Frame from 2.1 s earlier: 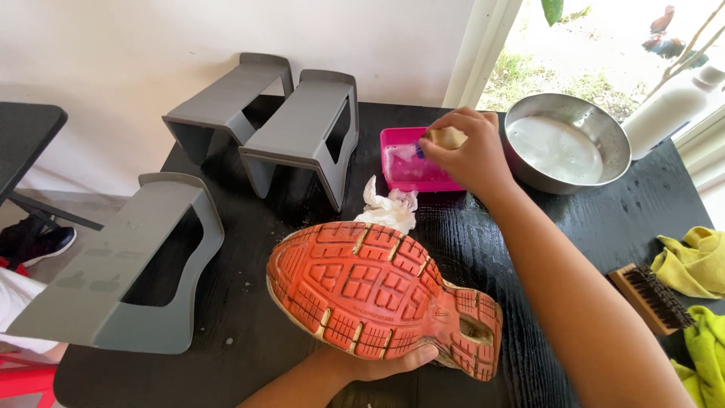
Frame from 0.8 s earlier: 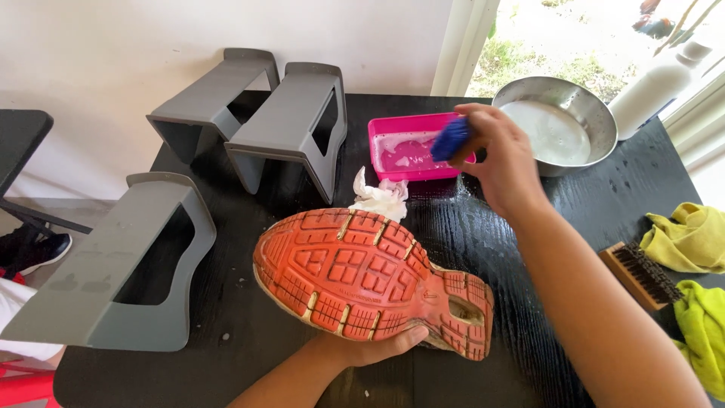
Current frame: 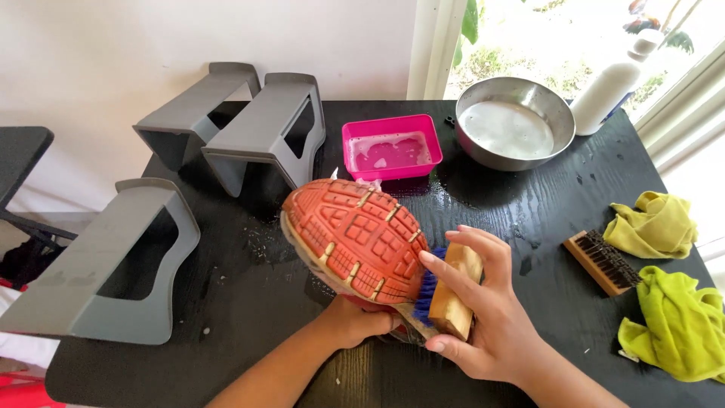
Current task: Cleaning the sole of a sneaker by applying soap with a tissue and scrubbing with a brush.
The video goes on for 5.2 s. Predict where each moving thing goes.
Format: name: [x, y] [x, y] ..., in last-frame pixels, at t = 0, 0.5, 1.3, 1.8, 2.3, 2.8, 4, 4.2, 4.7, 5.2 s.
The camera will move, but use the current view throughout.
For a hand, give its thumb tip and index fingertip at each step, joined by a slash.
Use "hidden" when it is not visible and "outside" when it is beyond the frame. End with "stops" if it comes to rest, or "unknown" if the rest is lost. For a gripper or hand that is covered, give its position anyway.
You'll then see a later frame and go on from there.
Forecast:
red sneaker with orange sole: [376, 258] [372, 276] [375, 271] [376, 271] [382, 269] [379, 267] [391, 270] [403, 273] [397, 279] [406, 291]
wooden brush with blue bristles: [450, 291] [459, 282] [450, 275] [476, 275] [468, 258] [448, 292] [458, 290] [486, 255] [472, 272] [441, 281]
left hand: [402, 315]/[415, 299] [405, 327]/[407, 323] [399, 320]/[410, 313] [396, 326]/[413, 309] [394, 322]/[413, 306] [398, 323]/[406, 320] [406, 325]/[411, 326] [391, 317]/[415, 290] [361, 257]/[402, 252] [388, 263]/[425, 260]
right hand: [431, 344]/[422, 262] [436, 314]/[440, 274] [423, 292]/[436, 263] [458, 299]/[452, 271] [450, 274]/[456, 252] [427, 307]/[438, 277] [437, 298]/[445, 271] [464, 266]/[473, 244] [467, 297]/[469, 232] [445, 315]/[419, 283]

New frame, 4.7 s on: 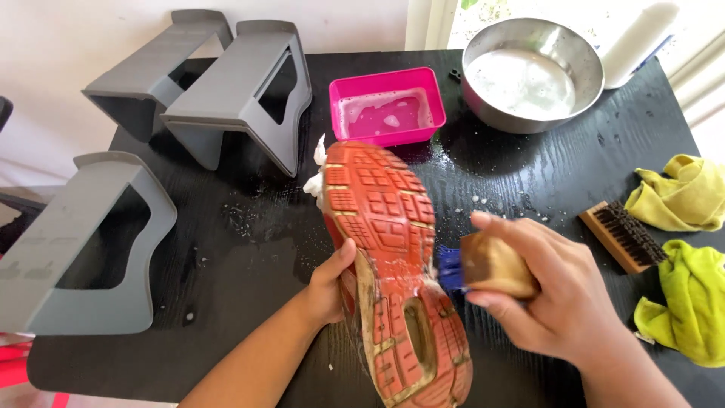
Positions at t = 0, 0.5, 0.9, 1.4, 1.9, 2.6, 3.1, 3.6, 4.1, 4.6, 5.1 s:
red sneaker with orange sole: [393, 266] [404, 282] [405, 303] [402, 295] [401, 293] [408, 294] stops
wooden brush with blue bristles: [481, 265] [444, 275] [468, 269] [446, 287] [425, 291] [443, 271] [449, 283] [437, 290] [460, 282] [444, 265] [472, 260]
left hand: [352, 243]/[399, 234] [382, 253]/[426, 244] [430, 275]/[423, 244] [401, 238]/[412, 226] [402, 237]/[413, 223] [402, 237]/[410, 220] [401, 235]/[409, 218] [398, 234]/[406, 221] [401, 237]/[407, 218] [398, 233]/[406, 217] [411, 251]/[412, 224]
right hand: [474, 296]/[479, 217] [448, 316]/[418, 276] [469, 289]/[448, 232] [439, 304]/[424, 263] [427, 297]/[420, 281] [432, 287]/[430, 263] [440, 294]/[430, 258] [435, 308]/[419, 277] [451, 305]/[437, 270] [434, 281]/[427, 254] [470, 290]/[479, 224]

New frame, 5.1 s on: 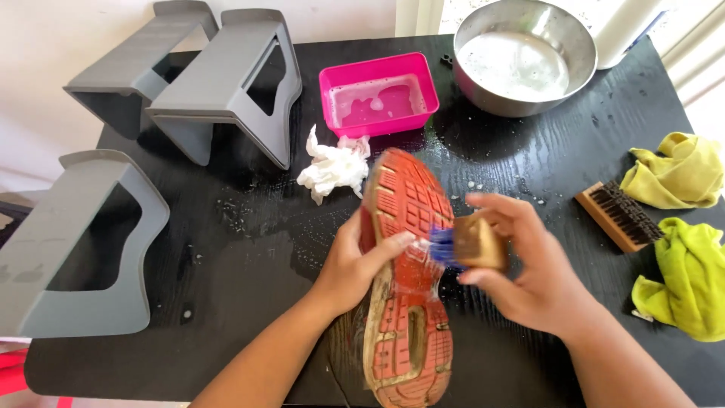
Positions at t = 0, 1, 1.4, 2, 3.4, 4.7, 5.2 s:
red sneaker with orange sole: [408, 278] [381, 281] [386, 276] [380, 268] [391, 271] [386, 274] [381, 274]
wooden brush with blue bristles: [468, 243] [434, 273] [441, 269] [425, 296] [450, 245] [451, 250] [439, 271]
left hand: [406, 237]/[407, 210] [357, 248]/[325, 176] [334, 233]/[319, 181] [330, 225]/[319, 177] [334, 226]/[310, 173] [323, 229]/[301, 170] [325, 228]/[304, 175]
right hand: [467, 272]/[474, 207] [433, 287]/[422, 263] [432, 288]/[427, 260] [417, 293]/[405, 273] [436, 260]/[432, 239] [438, 259]/[439, 244] [432, 269]/[433, 255]

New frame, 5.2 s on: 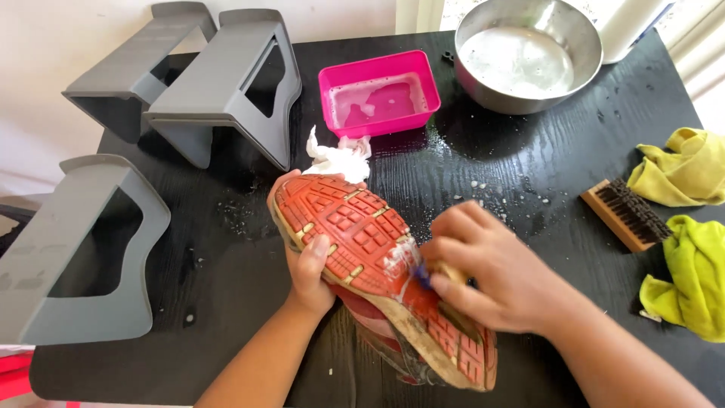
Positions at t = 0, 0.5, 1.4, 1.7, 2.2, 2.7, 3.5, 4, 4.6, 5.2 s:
wooden brush with blue bristles: [442, 274] [442, 257] [435, 282] [438, 274] [444, 251] [438, 264] [427, 301] [436, 291] [447, 261] [438, 246]
right hand: [434, 273]/[435, 258] [430, 260]/[425, 247] [430, 279]/[423, 267] [431, 270]/[425, 259] [435, 258]/[428, 245] [427, 263]/[427, 250] [413, 306]/[407, 282] [415, 296]/[413, 281] [439, 277]/[429, 263] [425, 255]/[420, 248]

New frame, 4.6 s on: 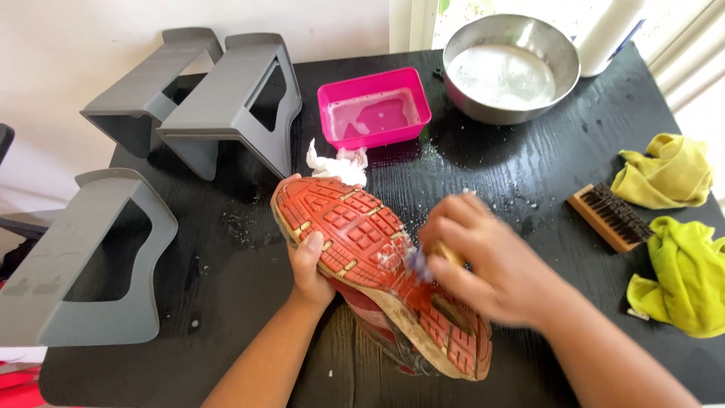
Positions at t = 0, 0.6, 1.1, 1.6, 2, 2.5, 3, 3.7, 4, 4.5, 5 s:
wooden brush with blue bristles: [437, 260] [430, 247] [417, 281] [433, 239] [437, 248] [447, 242] [417, 291] [411, 294] [408, 306] [430, 248] [412, 301]
left hand: [320, 233]/[305, 180] [320, 230]/[298, 185] [319, 232]/[294, 185] [313, 228]/[287, 184] [310, 231]/[291, 191] [308, 225]/[300, 180] [315, 233]/[304, 185] [315, 236]/[307, 187] [317, 235]/[299, 184] [320, 230]/[299, 183] [324, 232]/[299, 186]
right hand: [429, 272]/[422, 263] [418, 254]/[414, 250] [411, 276]/[412, 271] [425, 248]/[424, 246] [426, 261]/[425, 250] [434, 263]/[425, 248] [413, 289]/[411, 277] [402, 287]/[407, 276] [399, 301]/[402, 293] [414, 256]/[418, 253] [404, 295]/[400, 285]

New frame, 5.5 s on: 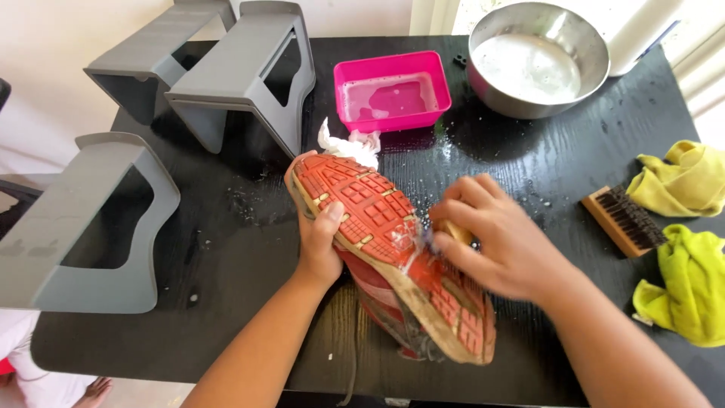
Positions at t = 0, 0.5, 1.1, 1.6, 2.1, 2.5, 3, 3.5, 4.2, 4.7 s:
wooden brush with blue bristles: [450, 233] [440, 261] [439, 276] [452, 235] [431, 273] [455, 254] [451, 303] [460, 249] [458, 243] [451, 289]
left hand: [339, 206]/[328, 168] [343, 206]/[319, 162] [336, 210]/[317, 158] [339, 216]/[316, 159] [340, 216]/[332, 169] [337, 229]/[325, 176] [332, 237]/[312, 170] [340, 228]/[311, 163] [349, 227]/[318, 164] [348, 218]/[318, 157]
right hand: [433, 243]/[435, 245] [431, 256]/[427, 253] [435, 269]/[429, 264] [438, 245]/[435, 235] [425, 270]/[425, 257] [437, 261]/[440, 249] [435, 295]/[431, 283] [441, 262]/[444, 251] [437, 252]/[445, 249] [437, 284]/[428, 277]

